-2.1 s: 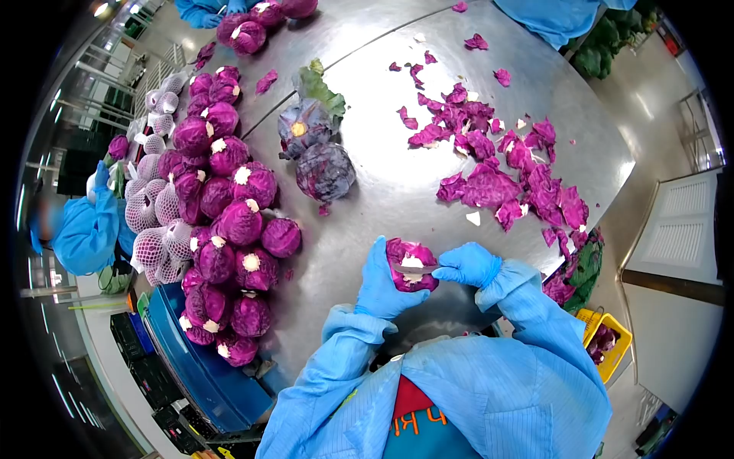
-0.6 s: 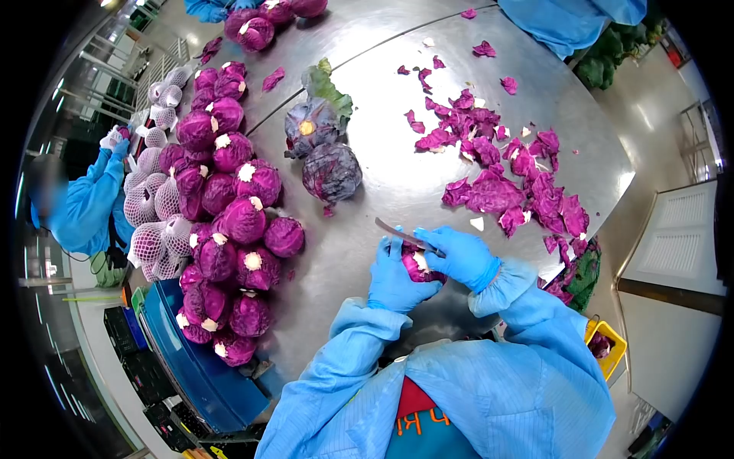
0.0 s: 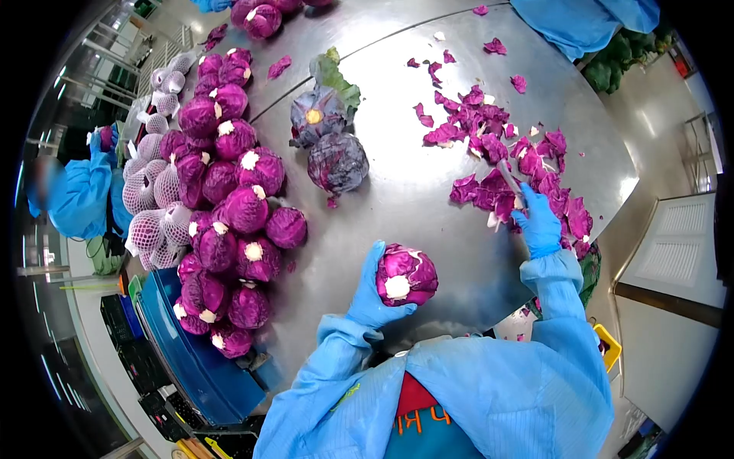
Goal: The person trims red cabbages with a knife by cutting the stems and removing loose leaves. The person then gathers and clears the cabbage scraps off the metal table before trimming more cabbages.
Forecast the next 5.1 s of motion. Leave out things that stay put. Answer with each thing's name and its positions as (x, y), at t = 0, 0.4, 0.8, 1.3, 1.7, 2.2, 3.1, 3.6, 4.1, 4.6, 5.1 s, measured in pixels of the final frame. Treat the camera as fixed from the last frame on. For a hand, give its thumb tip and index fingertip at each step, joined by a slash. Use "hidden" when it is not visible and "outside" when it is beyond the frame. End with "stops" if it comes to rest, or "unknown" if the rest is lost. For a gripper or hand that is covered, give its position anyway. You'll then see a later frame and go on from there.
curved knife: (513, 185) (417, 250) (432, 238) (442, 240) (454, 249) (429, 264) (528, 245) (438, 279) (449, 245) (438, 263) (417, 252)
left hand: (416, 309)/(381, 246) (420, 302)/(394, 241) (422, 310)/(400, 250) (418, 321)/(388, 265) (413, 318)/(377, 258) (416, 313)/(389, 257) (421, 305)/(381, 245) (417, 293)/(367, 258) (411, 313)/(387, 258) stops
right hand: (519, 212)/(525, 185) (424, 285)/(415, 248) (425, 259)/(420, 254) (446, 255)/(449, 257) (440, 262)/(437, 239) (434, 285)/(435, 266) (511, 256)/(515, 241) (428, 285)/(431, 265) (457, 262)/(453, 250) (427, 284)/(424, 262) (420, 264)/(424, 255)

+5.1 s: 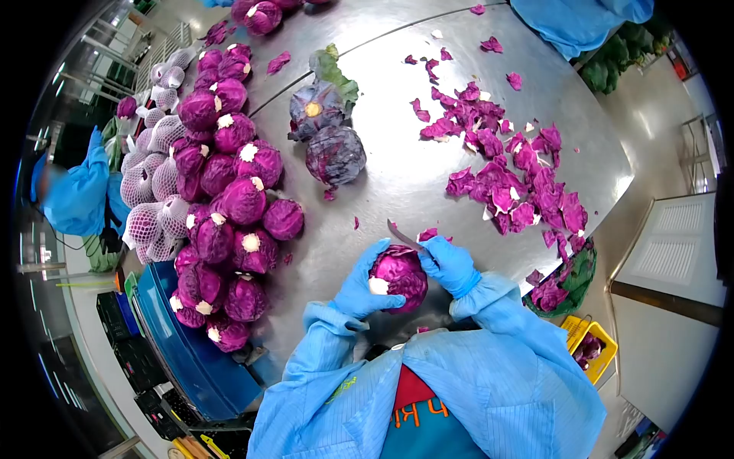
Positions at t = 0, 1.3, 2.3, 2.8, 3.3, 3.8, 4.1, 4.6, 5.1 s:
bright purple cabbage: (398, 278) (357, 285) (353, 284) (358, 286) (362, 289) (366, 290) (373, 292) (360, 303) (325, 298)
curved knife: (413, 243) (396, 270) (391, 265) (441, 176) (393, 233) (368, 242) (410, 250) (466, 262) (395, 290)
left hand: (404, 303)/(388, 245) (333, 283)/(348, 270) (327, 281)/(345, 268) unknown
right hand: (416, 255)/(420, 246) (383, 283)/(383, 259) (393, 269)/(389, 254) (420, 196)/(428, 159) (388, 237)/(378, 229) (376, 283)/(374, 248) (391, 247)/(395, 241) (449, 242)/(448, 229) (412, 292)/(405, 267)

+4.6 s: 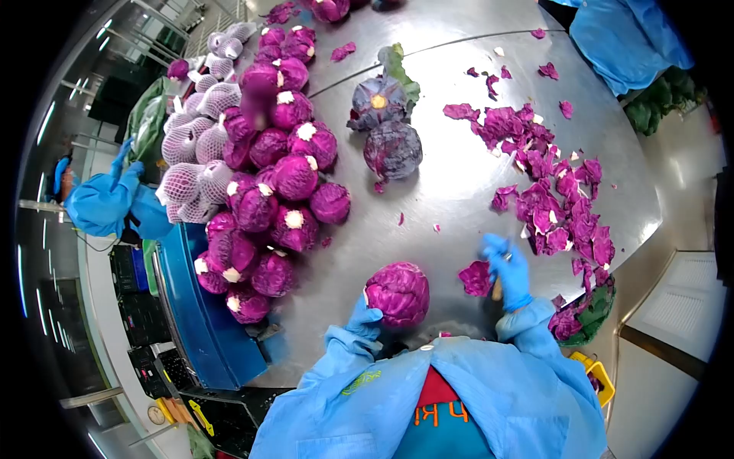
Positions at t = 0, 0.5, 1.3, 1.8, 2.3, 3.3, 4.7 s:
bright purple cabbage: (397, 295) (365, 284) (505, 270) (458, 298) (401, 328) (228, 172) hidden
curved knife: (501, 273) (432, 289) (448, 291) hidden hidden (427, 275) (592, 231)
left hand: (383, 311)/(394, 274) (377, 298)/(379, 255) (413, 315)/(393, 270) (466, 344)/(437, 281) (414, 324)/(407, 281) (229, 176)/(217, 161) (475, 144)/(478, 95)
right hand: (490, 252)/(489, 239) (447, 293)/(446, 268) (545, 265)/(501, 245) (504, 321)/(470, 250) (423, 373)/(399, 287) (434, 286)/(434, 257) (569, 239)/(569, 231)

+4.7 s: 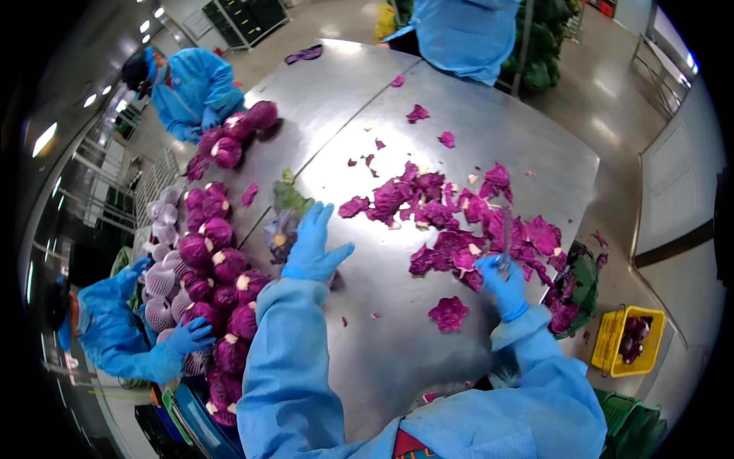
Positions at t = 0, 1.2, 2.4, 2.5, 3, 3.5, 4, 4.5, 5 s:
curved knife: (506, 243) (443, 189) (579, 218) (578, 216) (611, 239) (468, 292) (461, 328) (474, 317) (475, 308)
pile of purple cabbage scraps: (470, 227) (468, 247) (564, 299) (564, 299) (564, 299) (564, 299) hidden hidden hidden
left hand: (349, 247)/(330, 207) (480, 290)/(449, 232) (435, 179)/(429, 170) (481, 205)/(478, 201) (578, 280)/(578, 264) (470, 318)/(462, 318) (456, 328)/(453, 335) (468, 321)/(450, 336) (465, 323)/(456, 329)
right hand: (485, 266)/(483, 258) (459, 204)/(451, 202) (576, 242)/(573, 219) (575, 241)/(574, 218) (596, 249)/(592, 238) (573, 281)/(572, 274) (525, 299)/(530, 284) (528, 302)/(532, 288) (531, 303)/(534, 289)

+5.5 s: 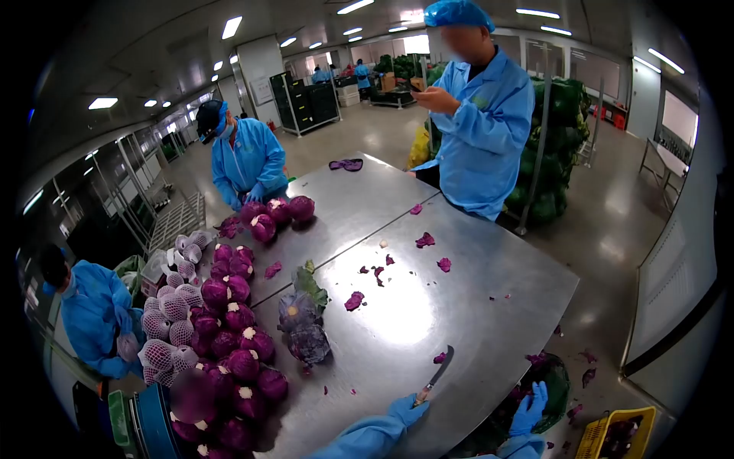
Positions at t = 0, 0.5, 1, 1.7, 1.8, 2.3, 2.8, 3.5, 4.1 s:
curved knife: (435, 378) (391, 383) (380, 340) (317, 291) (323, 291) (390, 309) (414, 348) (393, 359) (404, 380)
dusky cabbage with green outer leaf: (299, 312) (299, 312) (299, 312) (307, 311) (316, 317) (348, 327) stops
left hand: (427, 403)/(418, 406) (382, 425)/(376, 414) (354, 385)/(341, 370) (299, 310)/(287, 308) (309, 318)/(296, 318) (310, 395)/(306, 394) (329, 419)/(313, 404) (269, 414)/(268, 419) (290, 439)/(287, 435)
right hand: (528, 398)/(535, 385) (377, 405)/(372, 399) (368, 359)/(365, 360) (315, 308)/(315, 308) (322, 310)/(321, 310) (381, 329)/(382, 321) (403, 373)/(402, 366) (387, 379)/(386, 376) (391, 397)/(387, 391)

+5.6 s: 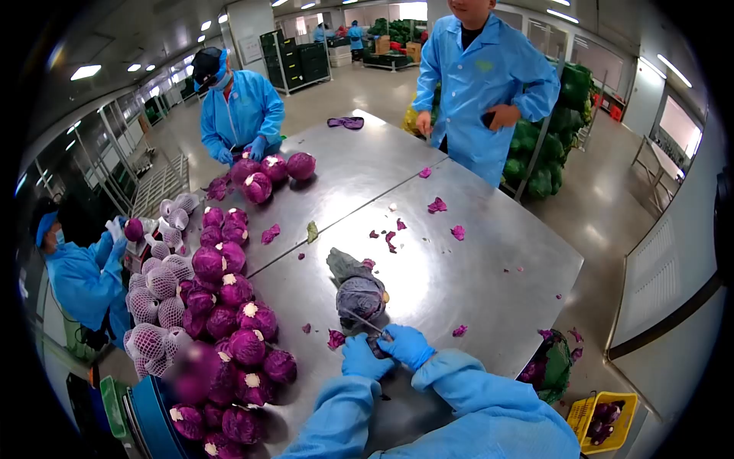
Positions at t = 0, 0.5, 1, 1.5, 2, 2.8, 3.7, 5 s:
curved knife: (370, 325) (460, 354) (423, 365) (399, 340) (406, 399) (396, 392) (384, 404) (391, 371)
dark purple round cabbage: (380, 348) (354, 376) (354, 374) (352, 375) (371, 400) (390, 408) (375, 408) (362, 416)
large gray-purple cabbage leaf: hidden (436, 366) (474, 357) stops
small dark curled cabbage leaf: hidden hidden hidden (392, 337) (433, 341) stops
left hand: (397, 361)/(362, 335) (345, 371)/(318, 357) (364, 392)/(335, 350) (365, 383)/(331, 354) (388, 415)/(349, 380) (404, 421)/(371, 386) (397, 417)/(352, 390) (382, 430)/(333, 401)
right hand: (377, 343)/(386, 338) (452, 356)/(459, 361) (410, 373)/(411, 352) (391, 347)/(398, 342) (403, 400)/(407, 396) (407, 403)/(411, 399) (403, 415)/(407, 411) (395, 388)/(399, 391)

